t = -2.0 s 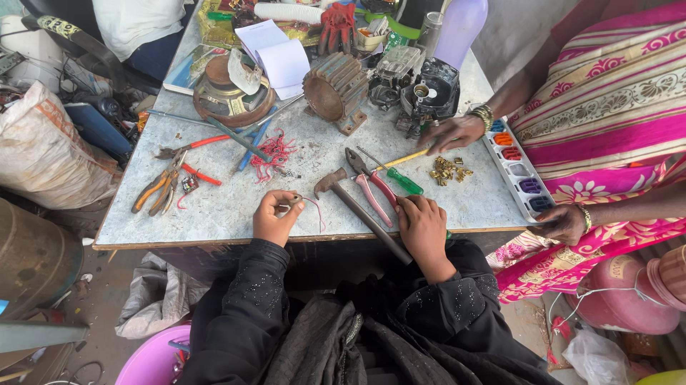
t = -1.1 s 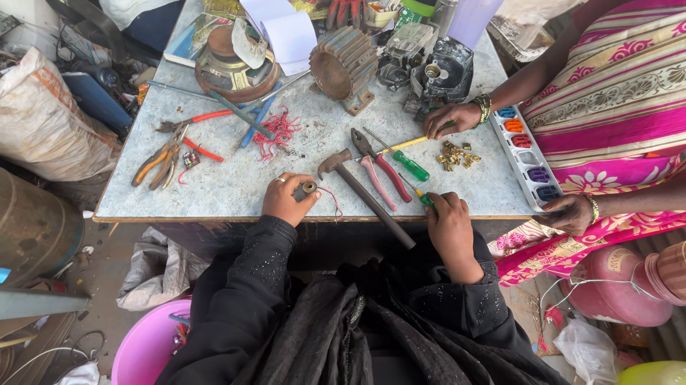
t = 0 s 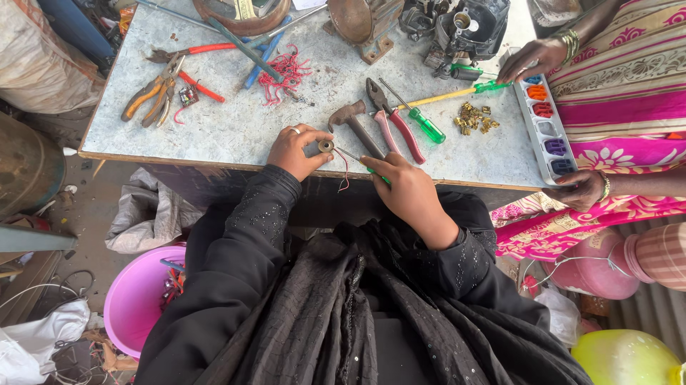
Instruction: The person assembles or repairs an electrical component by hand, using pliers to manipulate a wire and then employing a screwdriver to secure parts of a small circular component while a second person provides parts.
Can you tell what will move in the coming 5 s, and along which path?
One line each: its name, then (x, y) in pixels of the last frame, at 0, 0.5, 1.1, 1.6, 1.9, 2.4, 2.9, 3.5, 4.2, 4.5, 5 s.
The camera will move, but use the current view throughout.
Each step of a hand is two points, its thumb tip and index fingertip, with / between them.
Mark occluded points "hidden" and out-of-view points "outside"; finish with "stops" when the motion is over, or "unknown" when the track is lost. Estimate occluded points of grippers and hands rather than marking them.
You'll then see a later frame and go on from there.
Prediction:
short green screwdriver with yellow collar: (368, 167) (366, 157) (355, 137) (355, 134) (353, 135) (349, 135) (355, 145) (362, 156) (366, 166) (366, 170) (359, 156)
right hand: (375, 177)/(363, 159) (371, 163)/(359, 151) (362, 144)/(352, 138) (363, 143)/(353, 136) (361, 141)/(352, 137) (360, 136)/(349, 138) (341, 129)/(345, 131) (365, 166)/(358, 155) (366, 176)/(361, 164) (368, 178)/(363, 165) (361, 166)/(360, 148)

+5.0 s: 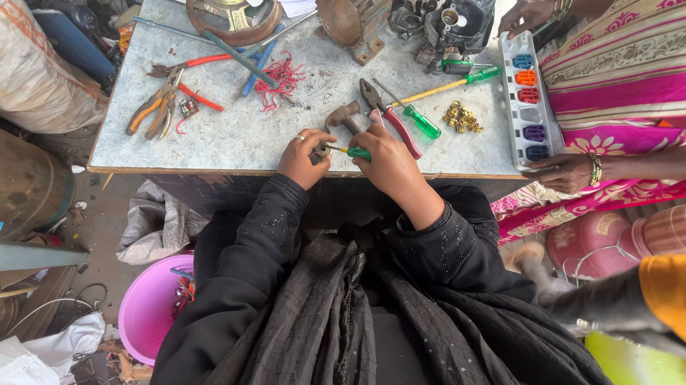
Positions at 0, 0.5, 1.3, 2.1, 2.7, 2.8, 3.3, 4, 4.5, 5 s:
small cylindrical component with red and black wires: (318, 154) (321, 152) (320, 153) (318, 151) (320, 147) (319, 146) (317, 151) (354, 192) (356, 211) (351, 223)
short green screwdriver with yellow collar: (353, 152) (339, 128) (339, 127) (337, 119) (362, 157) (362, 161) (360, 159) (362, 147) stops
left hand: (328, 157)/(333, 140) (329, 156)/(329, 138) (329, 156)/(330, 140) (326, 156)/(328, 132) (332, 154)/(327, 135) (332, 154)/(327, 137) (307, 149)/(318, 138) (345, 189)/(364, 187) (346, 196)/(370, 201) (344, 197)/(366, 226)
right hand: (356, 161)/(353, 144) (336, 133)/(336, 111) (336, 131)/(339, 109) (333, 122)/(341, 106) (365, 163)/(370, 150) (365, 171)/(365, 155) (355, 167)/(353, 145) (365, 181)/(366, 178) (372, 194)/(373, 191) (395, 190)/(379, 198)

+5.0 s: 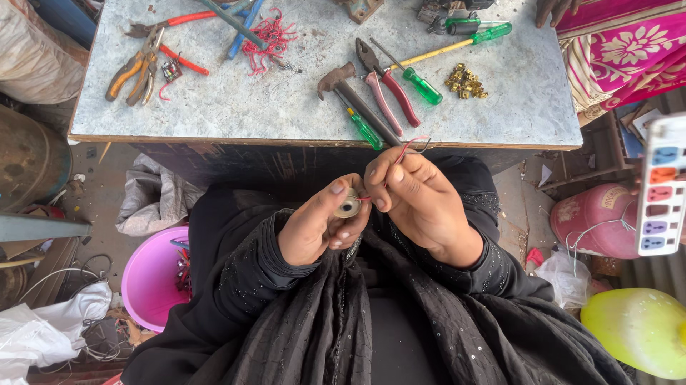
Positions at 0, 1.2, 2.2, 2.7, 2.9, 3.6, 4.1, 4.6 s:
small cylindrical component with red and black wires: (347, 205) (331, 187) (283, 168) (304, 179) (267, 162) (303, 97) stops
short green screwdriver with yellow collar: (359, 123) (359, 123) (359, 145) (338, 177) (304, 159) (295, 75) stops
left hand: (340, 177)/(364, 208) (324, 185)/(346, 177) (284, 153)/(293, 144) (316, 168)/(328, 164) (282, 142)/(293, 143) (312, 101)/(312, 92) (307, 99)/(306, 90) (306, 100)/(305, 92)
right hand: (397, 169)/(378, 178) (383, 173)/(370, 150) (367, 160)/(364, 146) (348, 185)/(334, 180) (389, 121)/(388, 101) (477, 27)/(463, 20) (477, 31)/(467, 26) (467, 38)/(462, 32)

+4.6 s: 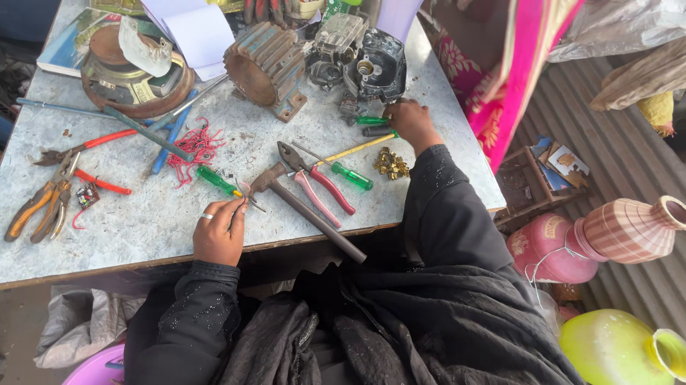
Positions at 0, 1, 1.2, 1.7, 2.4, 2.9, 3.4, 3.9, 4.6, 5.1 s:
small cylindrical component with red and black wires: (237, 207) (200, 288) (203, 339) (201, 371) (202, 368) (201, 367) (192, 379) (179, 369) (194, 347) (209, 345)
dark green screwdriver with steel shaft: (381, 120) outside outside outside outside outside outside outside outside outside
left hand: (244, 209)/(242, 201) (142, 266)/(188, 258) (143, 313)/(200, 318) (141, 357)/(211, 351) (143, 356)/(210, 345) (144, 356)/(211, 346) (136, 380)/(201, 359) (111, 383)/(177, 359) (147, 339)/(173, 345) (163, 321)/(189, 305)
right hand: (391, 121)/(386, 116) (311, 357)/(275, 322) (300, 384)/(261, 359) outside/(261, 378) outside/(259, 380) outside/(258, 378) outside/(251, 377) outside/(242, 376) (292, 382)/(261, 363) outside/(256, 370)

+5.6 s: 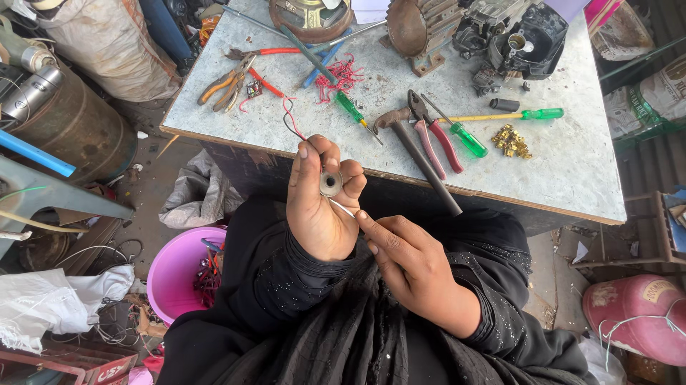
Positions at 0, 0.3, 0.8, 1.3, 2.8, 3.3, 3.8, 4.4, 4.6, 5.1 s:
small cylindrical component with red and black wires: (330, 183) (330, 184) (332, 189) (327, 191) (325, 172) (331, 170) (327, 171) (363, 178) (374, 193) (378, 213)
dark green screwdriver with steel shaft: (366, 224) (367, 224) (368, 223) (366, 224) (361, 205) (363, 209) (365, 217) (401, 239) (405, 243) (402, 254)
left hand: (300, 150)/(324, 148) (298, 154)/(327, 150) (304, 156)/(335, 153) (301, 164)/(330, 165) (296, 144)/(310, 128) (298, 142)/(314, 126) (289, 148)/(311, 137) (338, 159)/(355, 134) (350, 165)/(367, 143) (351, 173)/(381, 165)
right hand: (374, 244)/(360, 214) (376, 243)/(362, 214) (381, 247)/(364, 214) (388, 258)/(361, 215) (376, 235)/(355, 199) (372, 230)/(359, 198) (369, 235)/(362, 201) (391, 252)/(391, 213) (403, 264)/(401, 222) (403, 279)/(401, 243)

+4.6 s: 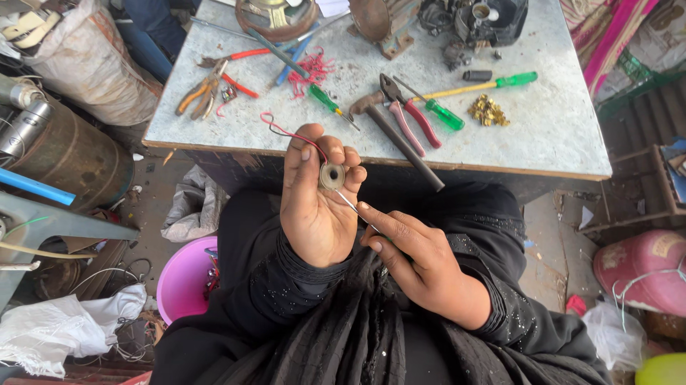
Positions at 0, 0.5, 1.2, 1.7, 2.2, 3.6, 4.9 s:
small cylindrical component with red and black wires: (332, 175) (336, 195) (331, 168) (306, 161) (309, 162) (294, 165) (335, 178)
dark green screwdriver with steel shaft: (370, 221) (368, 233) (354, 205) (330, 196) (332, 196) (326, 195) (350, 186)
left hand: (304, 150)/(318, 126) (302, 158)/(333, 147) (297, 142)/(320, 138) (273, 140)/(292, 125) (291, 135)/(301, 112) (258, 143)/(284, 125) (304, 147)/(331, 133)
right hand: (371, 242)/(361, 201) (373, 257)/(364, 221) (363, 235)/(350, 199) (347, 225)/(328, 186) (350, 224)/(330, 183) (344, 224)/(322, 187) (356, 212)/(350, 178)

